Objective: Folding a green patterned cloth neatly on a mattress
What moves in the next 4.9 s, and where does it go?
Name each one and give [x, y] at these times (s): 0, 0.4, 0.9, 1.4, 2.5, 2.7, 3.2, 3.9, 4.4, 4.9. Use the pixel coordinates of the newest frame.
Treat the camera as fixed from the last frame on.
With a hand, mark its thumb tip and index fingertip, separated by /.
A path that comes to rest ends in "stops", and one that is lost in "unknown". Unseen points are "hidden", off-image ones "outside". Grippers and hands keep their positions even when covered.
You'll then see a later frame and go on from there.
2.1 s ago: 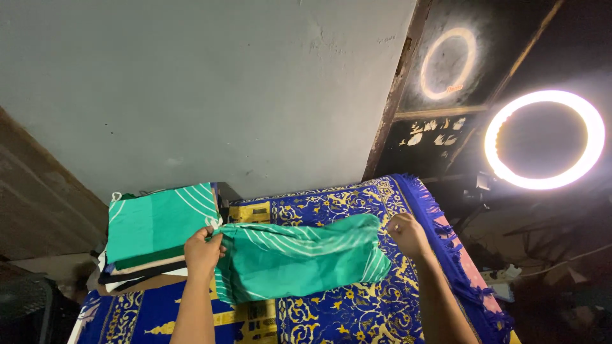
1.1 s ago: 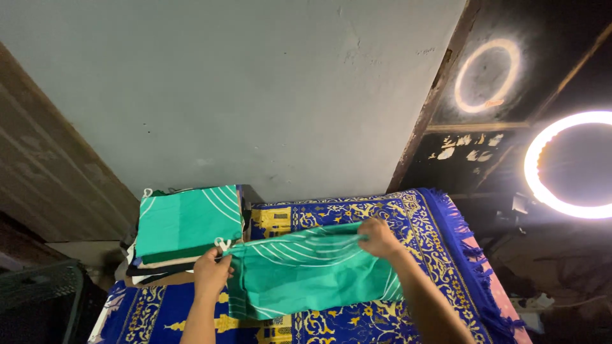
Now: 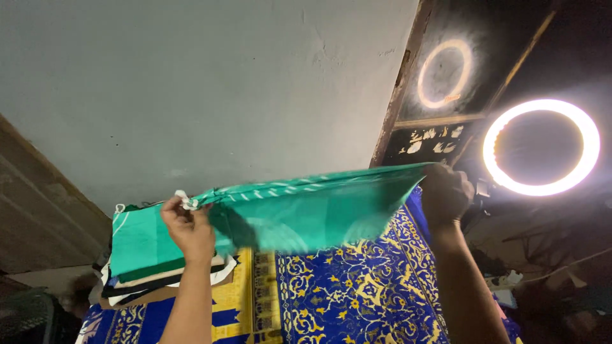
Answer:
green cloth with white arc pattern: [311, 210] [338, 233] [339, 253] [347, 264] [355, 265] [354, 267] [354, 270] [342, 272] stops
left hand: [197, 205]/[182, 197] [249, 283]/[249, 275] [259, 296]/[253, 302] [286, 320]/[286, 318] [258, 254]/[253, 249] [269, 244]/[272, 248] [277, 235]/[277, 242] [272, 254]/[259, 245] [282, 290]/[272, 292] [281, 291]/[273, 301]
right hand: [434, 166]/[435, 174] [437, 253]/[435, 250] [434, 270]/[441, 275] [433, 272]/[447, 265] [284, 338]/[283, 326] [286, 335]/[290, 327] [294, 339]/[288, 334] [292, 329]/[296, 324] [368, 294]/[373, 282] [433, 273]/[443, 276]

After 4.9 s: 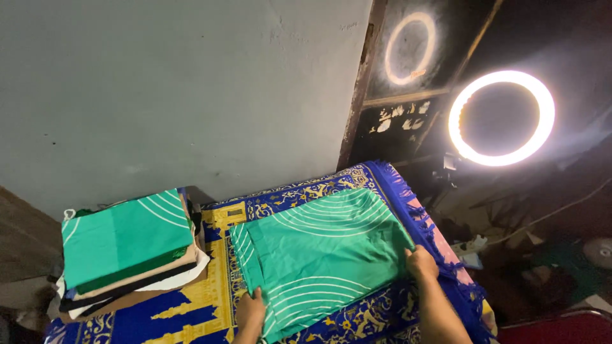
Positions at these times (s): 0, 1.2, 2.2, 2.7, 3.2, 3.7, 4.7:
green cloth with white arc pattern: [320, 258] [303, 253] [289, 260] [295, 262] [307, 260] [305, 254] [300, 260]
left hand: [258, 285]/[252, 297] [228, 285]/[217, 287] [331, 218]/[325, 206] [322, 223]/[318, 226] [334, 184]/[331, 174] [324, 262]/[313, 243] [217, 239]/[210, 240]
right hand: [404, 249]/[413, 251] [391, 265]/[398, 268] [357, 264]/[352, 255] [359, 262]/[357, 255] [375, 249]/[371, 252] [326, 263]/[328, 246] [354, 205]/[363, 201]

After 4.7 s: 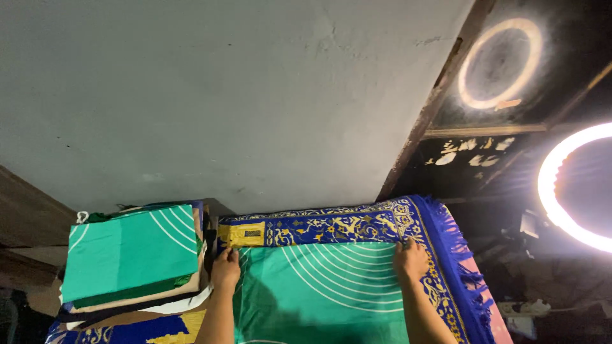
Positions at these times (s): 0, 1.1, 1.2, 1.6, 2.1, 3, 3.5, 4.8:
left hand: [236, 250]/[230, 248] [237, 258]/[227, 264] [234, 258]/[227, 266] [219, 260]/[211, 264] [226, 287]/[218, 289] [216, 342]/outside outside [241, 334]/[231, 322]
right hand: [397, 243]/[408, 239] [404, 245]/[409, 251] [407, 242]/[412, 247] [409, 242]/[413, 250] [408, 270]/[416, 279] [411, 300]/[420, 307] [417, 307]/[430, 309] [241, 257]/[239, 247]

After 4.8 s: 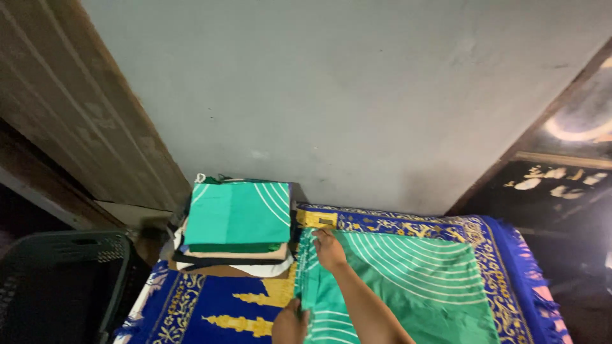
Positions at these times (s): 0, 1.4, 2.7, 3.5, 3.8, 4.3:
green cloth with white arc pattern: [392, 291] [389, 285] [386, 281] [386, 288] [361, 291] [342, 287]
left hand: [307, 312]/[298, 300] [325, 291]/[320, 268] [350, 284]/[342, 261] [345, 333]/[335, 296] [321, 296]/[314, 286] [299, 275]/[312, 281]
right hand: [315, 242]/[313, 233] [329, 285]/[329, 263] [407, 279]/[427, 262] [469, 330]/[484, 321] [396, 288]/[405, 274] [303, 341]/[309, 308]

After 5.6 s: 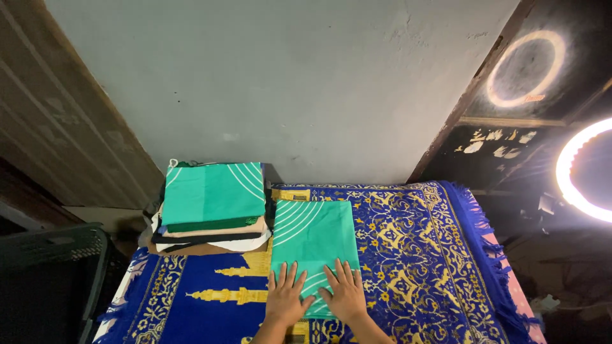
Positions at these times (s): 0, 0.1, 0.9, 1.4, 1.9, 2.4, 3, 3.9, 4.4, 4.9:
green cloth with white arc pattern: [314, 256] [316, 256] [315, 258] [316, 261] [320, 259] [315, 256] [316, 254] [313, 238] [315, 249] [325, 195]
left hand: [314, 300]/[305, 271] [315, 304]/[301, 271] [321, 297]/[314, 270] [350, 294]/[358, 283] [361, 289]/[368, 267] [345, 306]/[343, 270] [313, 274]/[314, 253] [294, 221]/[284, 206] [286, 241]/[270, 235] [288, 197]/[287, 191]
right hand: [320, 288]/[326, 265] [325, 300]/[337, 268] [319, 288]/[317, 268] [369, 300]/[372, 297] [370, 317]/[374, 315] [337, 292]/[342, 269] [309, 268]/[312, 247] [324, 215]/[338, 200] [349, 236]/[358, 231] [367, 190]/[373, 189]

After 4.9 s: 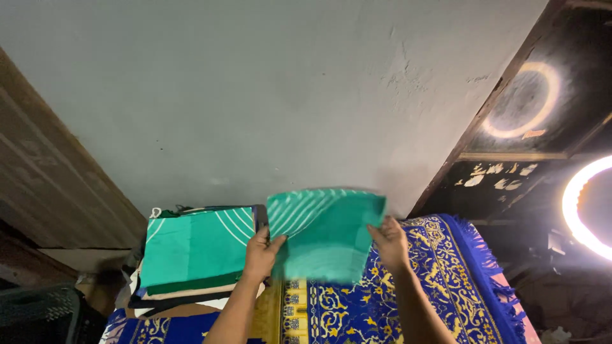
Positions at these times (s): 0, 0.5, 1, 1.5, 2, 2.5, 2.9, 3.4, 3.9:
green cloth with white arc pattern: [323, 234] [327, 301] [323, 279] [324, 290] [327, 292] [326, 294] [328, 296] [329, 297] [296, 260]
left hand: [283, 238]/[282, 230] [286, 336]/[290, 320] [286, 285]/[282, 289] [283, 296]/[277, 301] [306, 290]/[298, 271] [317, 304]/[308, 276] [308, 288]/[298, 268] [292, 280]/[274, 275] [254, 279]/[247, 267]
right hand: [368, 228]/[374, 226] [382, 319]/[378, 318] [364, 277]/[368, 283] [368, 288]/[373, 291] [322, 295]/[329, 271] [313, 289]/[321, 266] [346, 274]/[358, 255] [356, 274]/[369, 256] [346, 254]/[344, 240]

